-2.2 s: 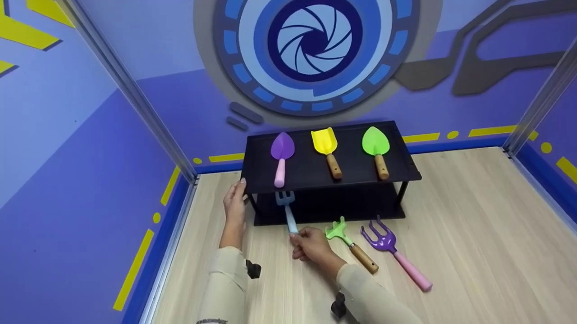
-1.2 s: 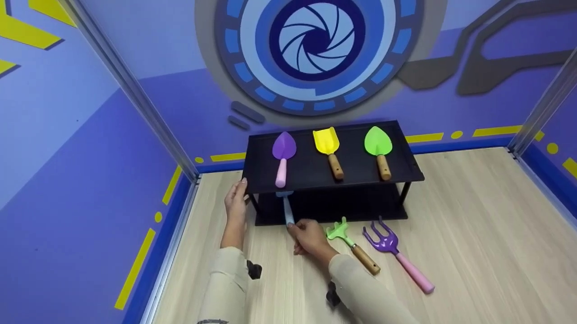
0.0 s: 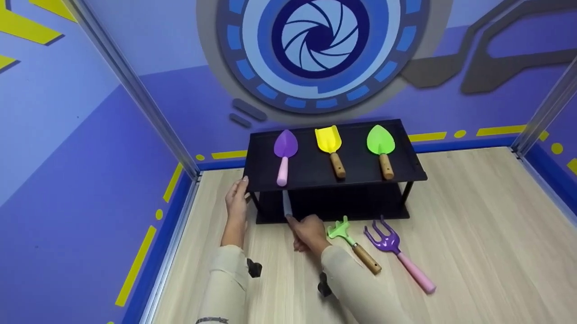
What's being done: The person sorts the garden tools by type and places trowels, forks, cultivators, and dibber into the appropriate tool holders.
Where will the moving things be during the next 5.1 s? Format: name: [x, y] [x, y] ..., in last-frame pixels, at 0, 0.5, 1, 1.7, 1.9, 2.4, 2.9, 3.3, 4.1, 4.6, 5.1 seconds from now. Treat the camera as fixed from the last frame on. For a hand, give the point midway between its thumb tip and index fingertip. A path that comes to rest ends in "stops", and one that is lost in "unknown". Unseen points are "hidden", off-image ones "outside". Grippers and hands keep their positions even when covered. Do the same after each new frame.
green rake with wooden handle: [353, 245] [353, 245] [353, 245] [353, 248] [353, 247] [354, 248] [348, 246] [341, 247] [338, 239] [342, 233] [341, 231]
right hand: [295, 231] [299, 238] [340, 252] [369, 266] [369, 262] [379, 260] [370, 266] [355, 268] [348, 260] [349, 252] [347, 249]

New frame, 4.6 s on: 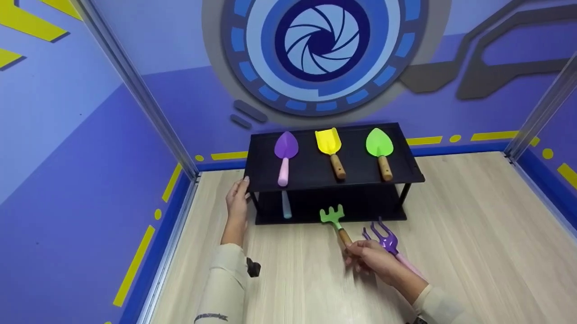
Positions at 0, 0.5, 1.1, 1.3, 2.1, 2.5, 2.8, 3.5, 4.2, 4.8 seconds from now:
green rake with wooden handle: [343, 232] [342, 230] [340, 227] [339, 226] [338, 221] stops
right hand: [348, 252] [346, 249] [343, 244] [342, 242] [341, 237] stops

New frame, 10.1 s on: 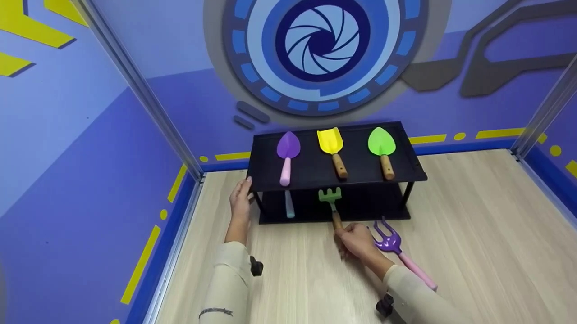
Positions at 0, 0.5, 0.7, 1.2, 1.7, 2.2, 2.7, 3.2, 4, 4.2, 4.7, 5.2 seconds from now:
green rake with wooden handle: [336, 214] [336, 210] [337, 207] [336, 204] [336, 203] [335, 200] [335, 196] stops
right hand: [342, 236] [341, 232] [340, 230] [338, 225] [336, 226] [337, 226] [337, 227] [335, 223] [336, 223] [336, 224] [340, 224] [369, 217]

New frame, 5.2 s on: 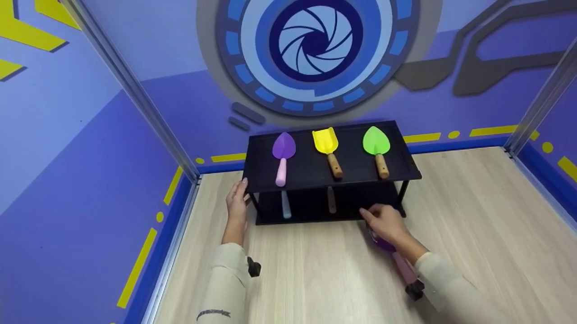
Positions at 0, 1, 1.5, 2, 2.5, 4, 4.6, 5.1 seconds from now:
purple fork with pink handle: [396, 255] [394, 255] [395, 255] [400, 250] [403, 247] [399, 236] stops
right hand: [365, 216] [398, 257] [404, 267] [405, 263] [407, 260] [404, 245] stops

